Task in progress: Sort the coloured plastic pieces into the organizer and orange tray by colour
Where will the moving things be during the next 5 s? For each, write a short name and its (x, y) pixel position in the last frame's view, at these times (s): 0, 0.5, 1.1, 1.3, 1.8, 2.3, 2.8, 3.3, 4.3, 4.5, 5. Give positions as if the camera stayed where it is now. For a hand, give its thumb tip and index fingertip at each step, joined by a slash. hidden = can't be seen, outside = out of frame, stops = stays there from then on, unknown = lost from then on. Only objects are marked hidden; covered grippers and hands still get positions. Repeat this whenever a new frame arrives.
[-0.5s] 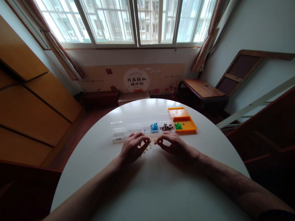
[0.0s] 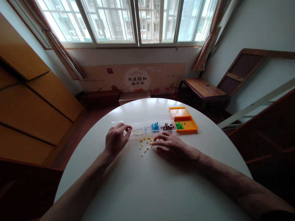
small white plastic piece: (145, 151) (145, 151) (147, 146) (142, 135) (132, 130) hidden hidden hidden hidden hidden hidden
small white plastic piece: hidden hidden hidden hidden hidden hidden (155, 143) (155, 146) (132, 129) (132, 129) hidden
left hand: (130, 128)/(131, 129) (142, 142)/(142, 142) (146, 145)/(147, 146) (141, 136)/(141, 137) (130, 131)/(131, 130) (129, 129)/(130, 127) (153, 147)/(154, 145) (155, 148)/(155, 148) (130, 129)/(131, 130) stops
right hand: (158, 149)/(151, 146) (157, 148)/(152, 146) (157, 147)/(153, 146) (158, 147)/(153, 147) (158, 147)/(158, 148) (159, 146)/(159, 147) (158, 146)/(157, 146) (156, 147)/(156, 146) (159, 146)/(158, 147) (158, 148)/(157, 147) (157, 153)/(150, 147)

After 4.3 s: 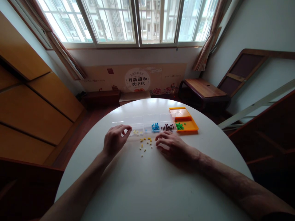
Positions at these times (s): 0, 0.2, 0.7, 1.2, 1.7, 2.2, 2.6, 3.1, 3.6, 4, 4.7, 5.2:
left hand: (130, 129)/(131, 130) (130, 129)/(130, 131) (129, 129)/(130, 130) (139, 137)/(140, 138) (147, 145)/(150, 144) (145, 143)/(146, 145) (131, 130)/(131, 130) (132, 130)/(133, 132) (146, 146)/(146, 147) (147, 147)/(147, 149) (154, 147)/(155, 147) (154, 147)/(156, 148)
right hand: (159, 147)/(158, 148) (158, 148)/(157, 148) (157, 153)/(150, 148) (157, 150)/(152, 148) (157, 150)/(153, 150) (157, 150)/(155, 150) (158, 151)/(154, 150) (158, 150)/(153, 151) (157, 147)/(155, 148) stops

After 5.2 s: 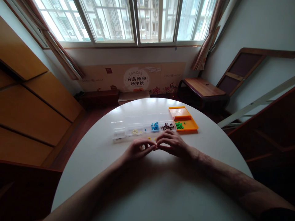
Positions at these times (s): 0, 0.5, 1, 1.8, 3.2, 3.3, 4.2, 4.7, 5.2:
small white plastic piece: (140, 149) (140, 149) (140, 149) (140, 149) (140, 149) (140, 148) (133, 129) hidden hidden
small white plastic piece: (144, 149) (144, 149) (144, 149) (144, 149) (144, 149) (144, 149) (144, 149) (143, 149) (140, 139)
left hand: (155, 147)/(157, 148) (143, 136)/(143, 137) (130, 129)/(131, 131) (140, 141)/(140, 142) (138, 142)/(138, 144) (139, 146)/(140, 147) (131, 130)/(133, 130) (143, 150)/(143, 149) (139, 139)/(140, 140)

